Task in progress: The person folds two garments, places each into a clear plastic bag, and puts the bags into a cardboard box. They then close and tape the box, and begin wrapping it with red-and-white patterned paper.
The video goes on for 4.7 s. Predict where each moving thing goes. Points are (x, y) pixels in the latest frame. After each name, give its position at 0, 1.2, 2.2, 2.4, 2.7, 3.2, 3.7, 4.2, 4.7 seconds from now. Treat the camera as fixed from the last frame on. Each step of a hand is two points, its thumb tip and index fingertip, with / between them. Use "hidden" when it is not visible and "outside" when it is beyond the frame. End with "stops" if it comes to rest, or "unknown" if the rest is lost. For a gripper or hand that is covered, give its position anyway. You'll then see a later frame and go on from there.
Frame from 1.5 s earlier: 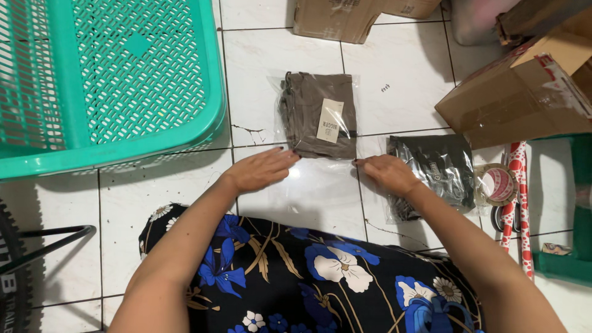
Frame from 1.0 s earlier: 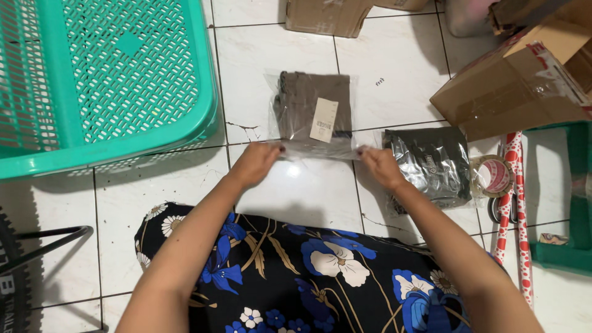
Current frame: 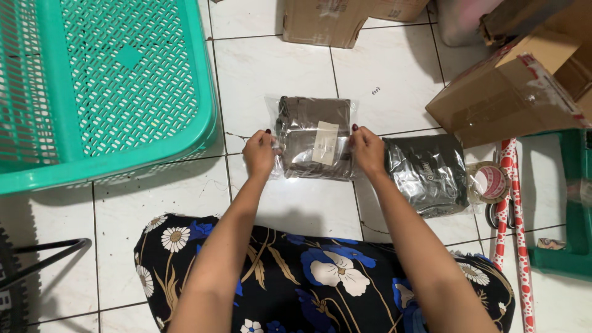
brown garment in clear plastic bag: (314, 137) (309, 135) (313, 154) (315, 156) (313, 160) (286, 163) (324, 174) (416, 183) (476, 174)
small cardboard box: (513, 91) (513, 91) (513, 91) (558, 82) (515, 102) (380, 69) (374, 69) (389, 58) (358, 71)
left hand: (269, 137)/(274, 143) (314, 155)/(310, 131) (312, 168)/(308, 142) (310, 172)/(265, 137) (304, 172)/(290, 169) (283, 167)/(259, 154) (324, 184)/(316, 179) (374, 98)/(384, 74) (369, 98)/(381, 81)
right hand: (354, 127)/(352, 142) (319, 144)/(331, 125) (491, 108)/(534, 79) (524, 95)/(524, 91) (454, 113)/(452, 104) (388, 119)/(391, 106) (354, 172)/(346, 173) (457, 185)/(453, 165) (517, 191)/(523, 154)

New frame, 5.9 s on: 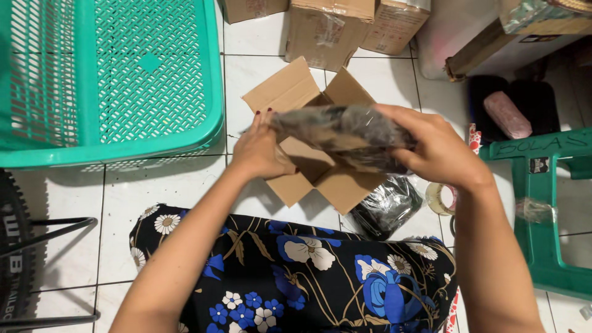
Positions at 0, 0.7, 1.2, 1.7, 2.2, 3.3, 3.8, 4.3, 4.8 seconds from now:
brown garment in clear plastic bag: (340, 137) (337, 134) (327, 134) (317, 151) (319, 146) (319, 148) (319, 152) (308, 155) (317, 159)
small cardboard box: (319, 148) (326, 147) (329, 147) (338, 158) (334, 160) (333, 158) (329, 151) (324, 168) (319, 171)
left hand: (290, 172)/(270, 131) (307, 183)/(278, 113) (310, 173)/(288, 126) (310, 173)/(295, 146) (322, 189)/(318, 173) (315, 163)/(322, 155) (324, 118)/(313, 115) (294, 119)/(286, 141) (293, 130)/(288, 137)
right hand: (395, 151)/(378, 106) (381, 127)/(347, 109) (360, 138)/(337, 107) (335, 150)/(331, 130) (334, 143)/(332, 130) (339, 146)/(339, 137) (294, 163)/(304, 138) (297, 154)/(313, 148) (296, 199)/(286, 188)

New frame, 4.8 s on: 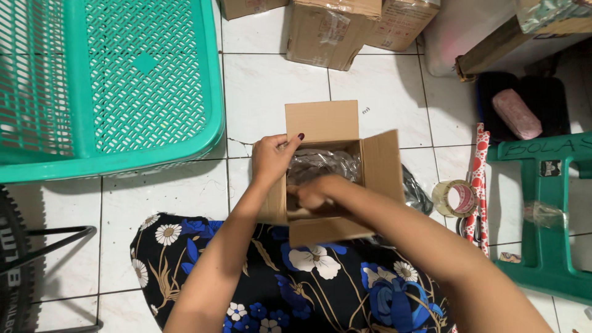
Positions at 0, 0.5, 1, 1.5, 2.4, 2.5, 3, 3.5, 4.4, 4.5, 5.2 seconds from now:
brown garment in clear plastic bag: (324, 165) (320, 155) (322, 152) (317, 137) stops
black garment in clear plastic bag: (414, 192) (414, 192) (414, 192) (414, 192) (431, 186) (455, 173) (489, 70) (335, 128) (315, 138) (318, 145) (318, 122)
small cardboard box: (326, 176) (324, 170) (325, 171) (307, 132) (307, 132) (307, 132) (317, 134) (311, 166) (324, 149) (320, 150) (310, 160)
left hand: (301, 135)/(295, 143) (297, 156)/(284, 124) (286, 156)/(280, 148) (365, 162)/(364, 126) (395, 193)/(387, 172) (413, 192)/(404, 166) (325, 181)/(301, 131) (318, 189)/(282, 151) (274, 146)/(275, 141) (270, 143)/(268, 141) (264, 126)/(253, 96)
right hand: (301, 204)/(290, 192) (290, 183)/(283, 178) (322, 176)/(329, 174) (426, 139)/(417, 136) (445, 192)/(440, 189) (466, 184)/(466, 180) (509, 101)/(555, 57) (368, 134)/(364, 70) (388, 142)/(384, 99) (381, 155)/(370, 137) (339, 161)/(337, 148)

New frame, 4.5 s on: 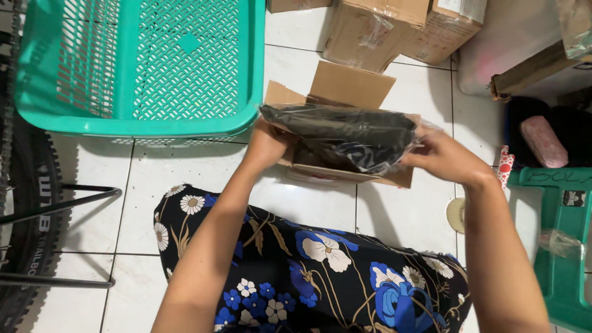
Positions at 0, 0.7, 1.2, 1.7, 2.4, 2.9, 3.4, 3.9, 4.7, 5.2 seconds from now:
black garment in clear plastic bag: (344, 137) (349, 114) (338, 142) (324, 149) (318, 150) (326, 153) (329, 164) (336, 175) (337, 170) (349, 171)
small cardboard box: (340, 148) (331, 154) (330, 140) (339, 142) (350, 138) (350, 138) (350, 138) (350, 138) (371, 153) (357, 150)
left hand: (294, 135)/(291, 133) (291, 117)/(285, 88) (292, 141)/(303, 128) (295, 156)/(300, 140) (304, 161)/(317, 138) (301, 148)/(303, 148) (309, 163)/(310, 158) (304, 162)/(309, 159) (322, 153)/(330, 125) (326, 176)/(328, 151)
right hand: (400, 159)/(391, 140) (359, 160)/(358, 146) (346, 174)/(353, 145) (351, 174)/(345, 131) (334, 172)/(328, 145) (332, 172)/(325, 153) (342, 175)/(338, 156) (351, 175)/(349, 170) (355, 180)/(351, 153) (368, 171)/(362, 158)

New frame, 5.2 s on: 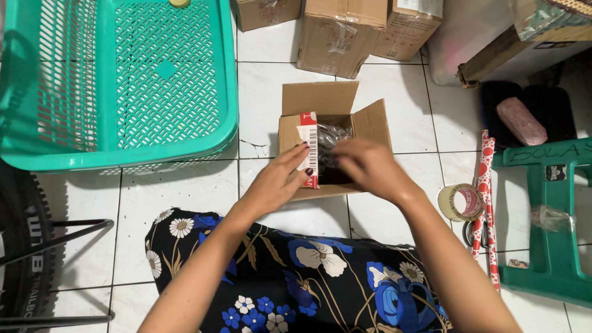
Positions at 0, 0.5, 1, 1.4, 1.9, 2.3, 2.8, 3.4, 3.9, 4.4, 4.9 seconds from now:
small cardboard box: (328, 143) (321, 151) (321, 152) (332, 146) (333, 149) (331, 145) (332, 148) (364, 156) (371, 161) stops
roll of clear packing tape: (461, 202) (461, 202) (461, 202) (461, 202) (461, 202) (461, 202) (461, 202) (462, 199) (436, 176) (432, 167) (463, 195)
red-and-white wrapping paper roll: (478, 224) (478, 224) (478, 224) (478, 224) (478, 224) (478, 224) (478, 224) (478, 224) (457, 197) (466, 178) (472, 207)
black-handled scissors: (472, 231) (472, 231) (472, 231) (472, 231) (472, 231) (472, 231) (472, 231) (472, 231) (472, 231) (472, 231) (428, 189)
left hand: (306, 174)/(306, 150) (317, 195)/(311, 156) (296, 231)/(316, 177) (293, 166)/(286, 146) (305, 149)/(299, 124) (313, 137)/(299, 114) (341, 147)/(311, 105) (370, 156)/(345, 109) (382, 167)/(390, 147) (392, 168)/(394, 147) (425, 217)/(420, 192)
right hand: (346, 164)/(339, 153) (346, 163)/(344, 144) (336, 172)/(338, 147) (352, 176)/(350, 160) (370, 123)/(358, 120) (347, 142)/(357, 112) (355, 150)/(366, 125) (425, 181)/(463, 181) (428, 185)/(431, 179) (425, 183)/(426, 173) (482, 200)/(473, 198)

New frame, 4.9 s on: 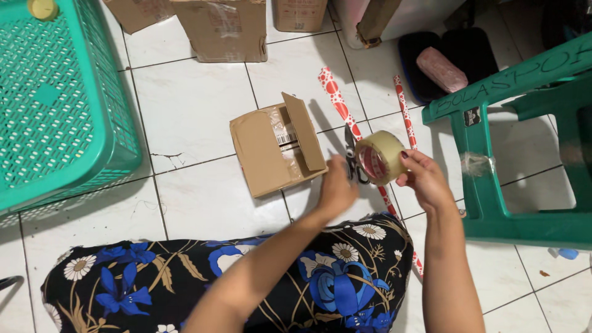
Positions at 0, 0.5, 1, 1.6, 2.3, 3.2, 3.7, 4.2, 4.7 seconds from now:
roll of clear packing tape: (380, 157) (412, 149) (419, 161) (412, 159) (414, 163) (409, 165) (410, 167) (409, 167) (400, 169)
red-and-white wrapping paper roll: (372, 171) (385, 163) (387, 164) (379, 157) (377, 155) (376, 155) (377, 156) (378, 156) (378, 140)
black-handled scissors: (353, 159) (366, 181) stops
left hand: (356, 187)/(347, 163) (355, 148)/(334, 129) (384, 146)/(386, 147) (376, 141)/(380, 142) (375, 142)/(378, 143) (371, 142)/(373, 144) (371, 142)/(373, 143) (370, 143)/(372, 143) (359, 136)/(361, 131)
right hand: (404, 157)/(397, 157) (447, 145)/(433, 145) (449, 156)/(434, 153) (437, 156)/(427, 153) (434, 165)/(425, 159) (424, 170)/(415, 165) (423, 172)/(415, 165) (421, 172)/(415, 166) (430, 182)/(419, 169)

